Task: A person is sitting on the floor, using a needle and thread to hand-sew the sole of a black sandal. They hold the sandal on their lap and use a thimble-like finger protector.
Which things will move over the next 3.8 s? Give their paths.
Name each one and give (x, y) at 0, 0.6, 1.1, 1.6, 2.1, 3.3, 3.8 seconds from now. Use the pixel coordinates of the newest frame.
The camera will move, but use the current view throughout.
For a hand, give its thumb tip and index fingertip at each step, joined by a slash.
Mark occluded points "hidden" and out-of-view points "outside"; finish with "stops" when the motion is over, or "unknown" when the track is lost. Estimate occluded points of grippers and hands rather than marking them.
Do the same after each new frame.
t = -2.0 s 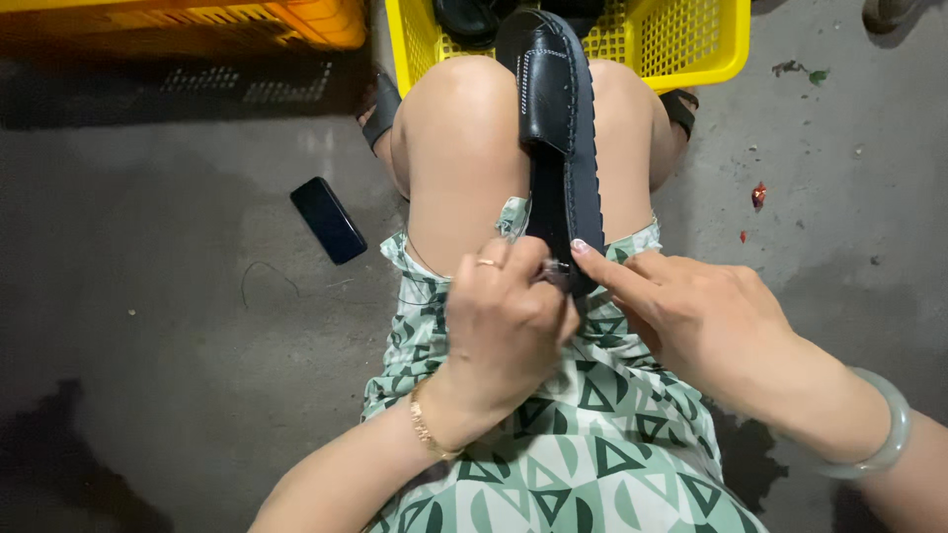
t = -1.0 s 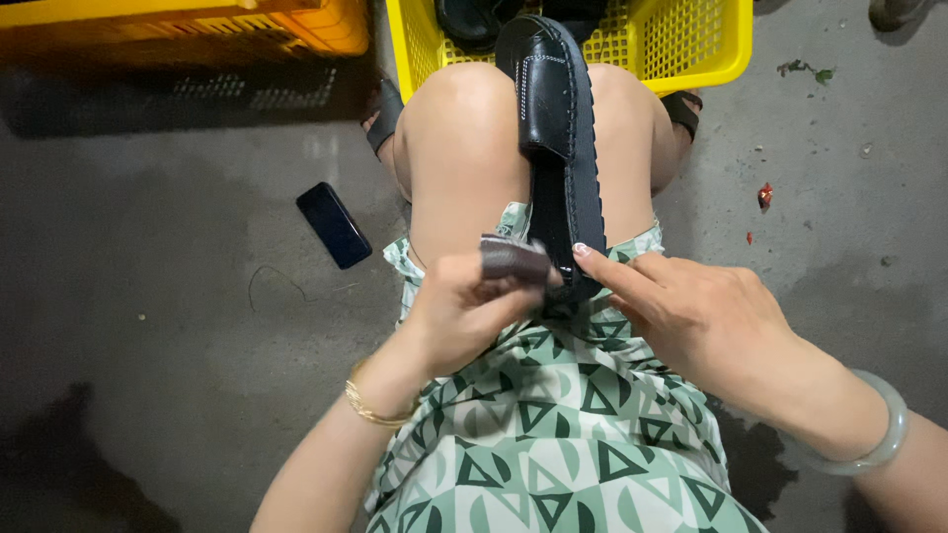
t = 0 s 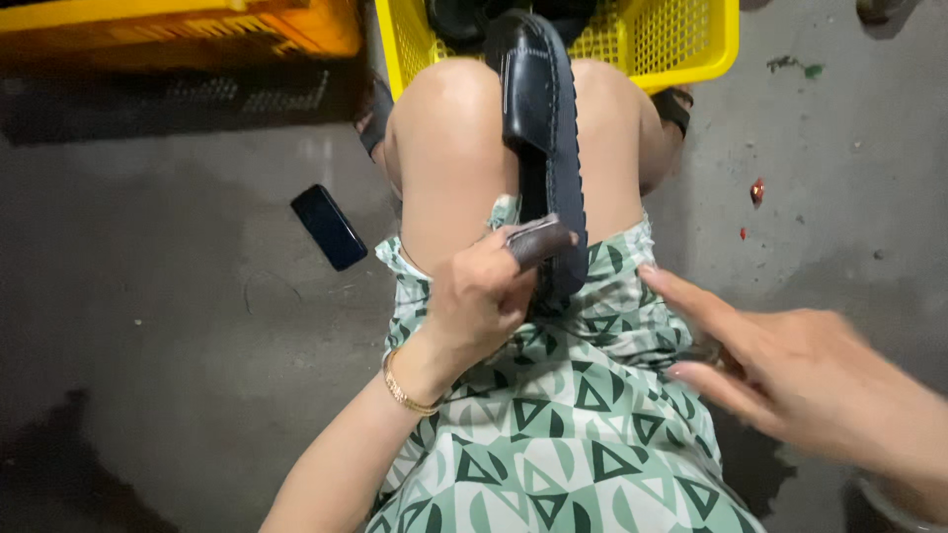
wooden-handled sewing awl: hidden hidden hidden (699, 287) hidden (553, 315) (633, 186)
black thread: (496, 244) (465, 228) (482, 289) (463, 219) (489, 249) (431, 258) (441, 256)
left hand: (529, 261)/(554, 241) (574, 334)/(593, 308) (469, 340)/(447, 352) (307, 139)/(350, 147) (557, 304)/(515, 303) (462, 275)/(450, 291) (351, 249)/(339, 262)
right hand: (692, 372)/(650, 280) (616, 301)/(585, 316) (819, 207)/(825, 164) (707, 247)/(706, 301) (840, 245)/(791, 301) (553, 344)/(543, 261) (594, 212)/(615, 180)

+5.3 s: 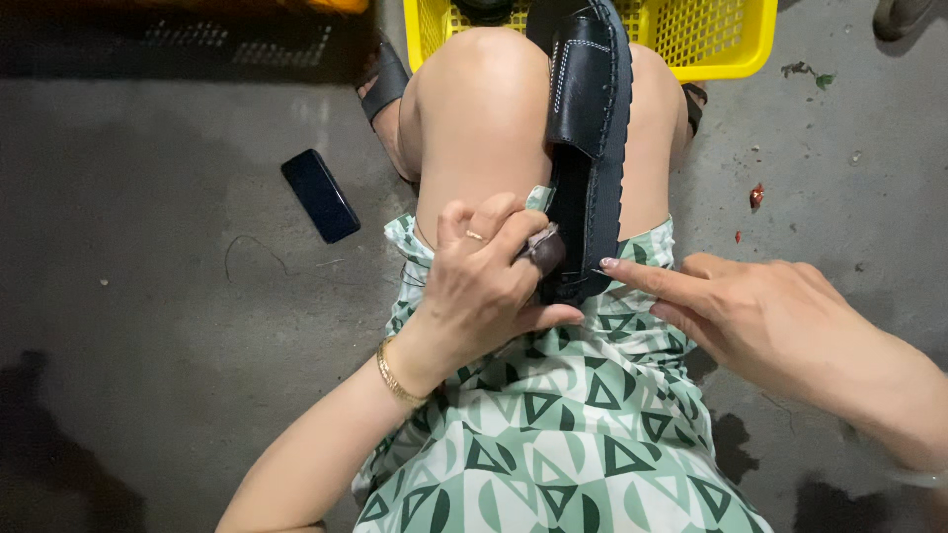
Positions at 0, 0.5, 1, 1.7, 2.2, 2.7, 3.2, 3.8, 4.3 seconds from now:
wooden-handled sewing awl: (610, 274) (608, 271) (614, 274) (704, 320) (780, 358) hidden hidden (695, 293) hidden
black thread: (415, 278) (411, 271) (421, 278) (518, 238) (500, 228) (489, 217) (503, 296) (477, 233) (478, 244)
left hand: (591, 324)/(538, 266) (577, 312)/(545, 254) (556, 300)/(528, 321) (585, 302)/(593, 237) (487, 248)/(465, 266) (606, 324)/(646, 269) (483, 330)/(442, 324) (278, 107)/(339, 121) (410, 233)/(413, 217)
right hand: (664, 322)/(615, 272) (642, 307)/(618, 276) (626, 296)/(644, 291) (696, 324)/(626, 263) (730, 386)/(711, 358) (656, 320)/(604, 304) (814, 230)/(816, 196) (703, 263)/(717, 318) (690, 298)/(663, 261)

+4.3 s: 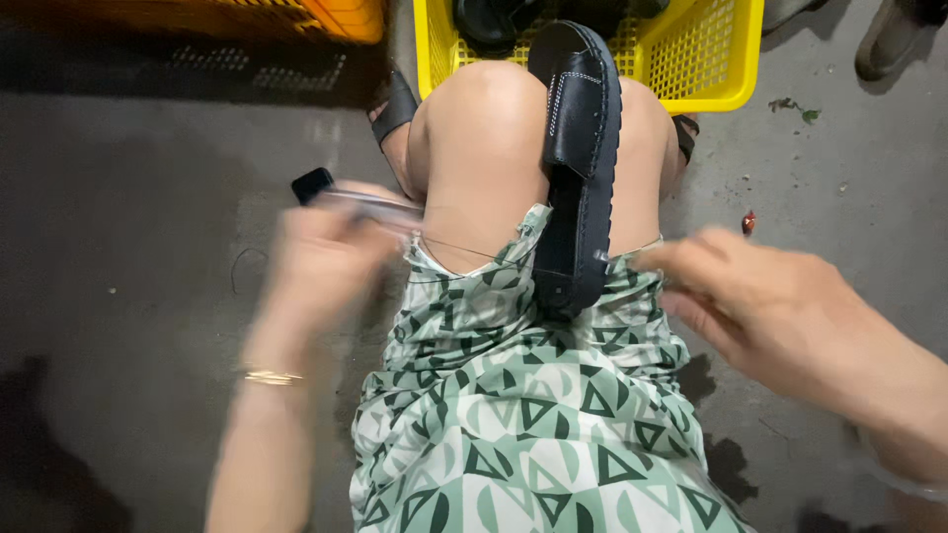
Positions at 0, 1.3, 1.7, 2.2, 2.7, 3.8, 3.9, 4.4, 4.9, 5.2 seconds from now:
wooden-handled sewing awl: hidden hidden (609, 281) hidden hidden hidden hidden (730, 277) (807, 228) (858, 195)
black thread: (477, 253) (464, 234) (469, 270) (573, 275) (518, 248) (479, 230) (506, 268) (493, 169) (508, 246) (479, 230)
left hand: (414, 241)/(417, 227) (562, 289)/(542, 306) (566, 365)/(554, 353) (571, 299)/(563, 262) (564, 273)/(576, 249) (560, 292)/(593, 246) (527, 317)/(521, 281) (381, 91)/(420, 71) (511, 174)/(498, 161) (353, 194)/(358, 191)
right hand: (672, 307)/(648, 272) (629, 304)/(580, 253) (624, 305)/(605, 245) (654, 305)/(599, 262) (777, 389)/(717, 308) (697, 301)/(671, 254) (788, 245)/(797, 201) (684, 274)/(674, 290) (783, 260)/(749, 293) (795, 200)/(807, 168)

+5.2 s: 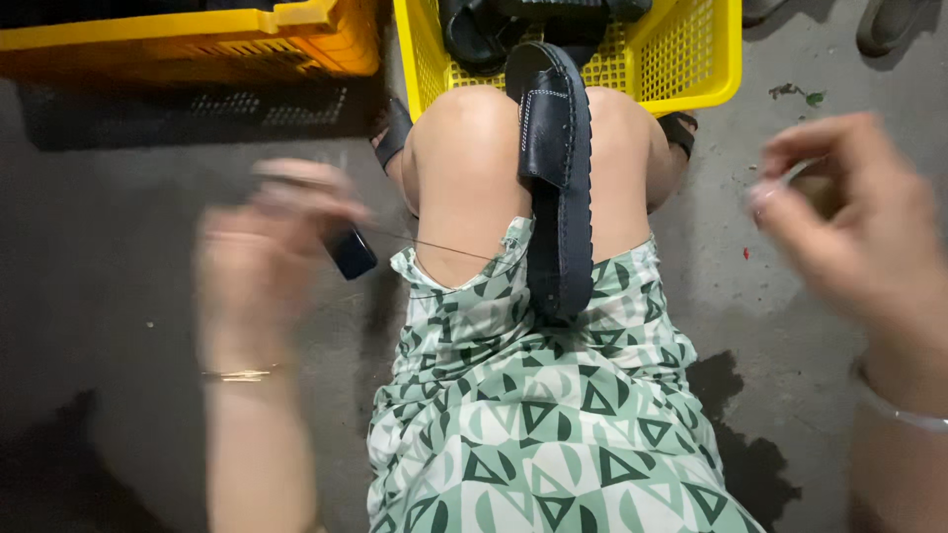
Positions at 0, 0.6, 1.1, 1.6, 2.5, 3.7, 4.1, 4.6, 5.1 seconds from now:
black leather sandal: (557, 182) (587, 191) (578, 188) (565, 180) (560, 179) (567, 184) stops
wooden-handled sewing awl: (812, 185) (625, 234) (602, 266) (584, 292) (575, 293) (583, 289) (596, 290) (614, 291) (631, 292)
black thread: (452, 249) (434, 281) (474, 290) (408, 300) (397, 298) (434, 275) (553, 305) (478, 276) (466, 249)
left hand: (337, 224)/(342, 222) (477, 340)/(467, 351) (322, 294)/(307, 310) (560, 340)/(541, 254) (558, 338)/(545, 244) (531, 340)/(543, 328) (548, 319)/(549, 251) (553, 295)/(575, 257) (542, 312)/(530, 288)
right hand: (752, 195)/(761, 163) (589, 230)/(622, 140) (658, 288)/(624, 252) (641, 326)/(589, 289) (590, 320)/(579, 294) (597, 311)/(576, 266) (632, 316)/(579, 276) (741, 396)/(682, 317) (594, 311)/(596, 310)

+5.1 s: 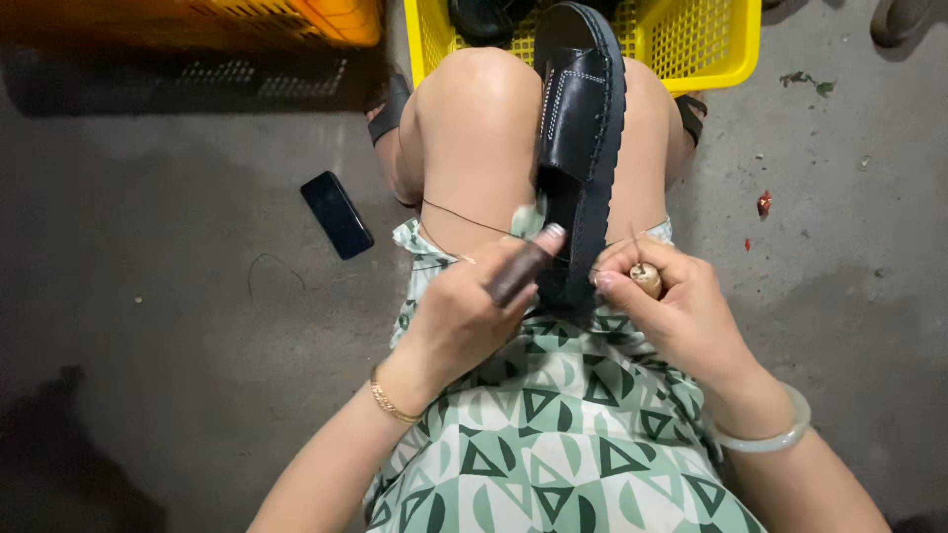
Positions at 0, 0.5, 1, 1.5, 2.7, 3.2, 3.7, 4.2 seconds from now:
wooden-handled sewing awl: (643, 271) (883, 242) (698, 258) (778, 253) hidden hidden hidden hidden
black thread: (474, 221) (459, 255) (473, 178) (628, 226) (450, 255) (437, 253) (557, 267) (445, 258)
left hand: (553, 287)/(540, 262) (542, 303)/(522, 264) (364, 114)/(403, 96) (489, 196)/(466, 162) (557, 275)/(543, 292) (546, 289)/(537, 277) (566, 279)/(566, 223) (575, 262)/(592, 223)
right hand: (603, 289)/(605, 289) (819, 235)/(818, 192) (651, 263)/(659, 287) (693, 250)/(697, 284) (642, 289)/(575, 240) (612, 288)/(585, 238) (648, 284)/(594, 248) (765, 360)/(686, 288)

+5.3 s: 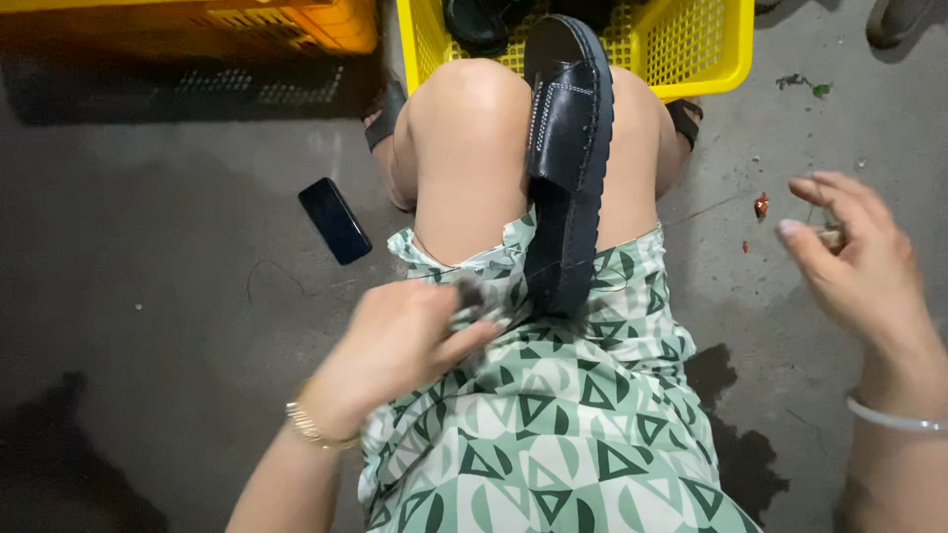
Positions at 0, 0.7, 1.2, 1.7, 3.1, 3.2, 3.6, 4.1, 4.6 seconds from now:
black leather sandal: (569, 169) (569, 169) (569, 169) (577, 182) (566, 229) stops
wooden-handled sewing awl: (829, 237) (707, 267) (660, 242) (617, 219) (588, 319) (589, 318) (584, 323) (576, 318) hidden
black thread: (511, 278) (476, 210) (479, 237) (432, 257) (427, 275) (428, 268) (424, 262) (436, 267) (454, 285)
left hand: (507, 331)/(439, 340) (363, 91)/(412, 106) (425, 225)/(431, 217) (519, 316)/(504, 324) (577, 373)/(561, 271) (577, 374)/(564, 269) (570, 375)/(541, 306) (547, 379)/(548, 372) (558, 358)/(558, 284)
right hand: (776, 238)/(779, 202) (675, 254)/(671, 308) (763, 159)/(742, 139) (575, 232)/(639, 109) (641, 362)/(596, 320) (644, 361)/(596, 320) (607, 351)/(603, 340) (611, 341)/(572, 295) (674, 369)/(588, 319)

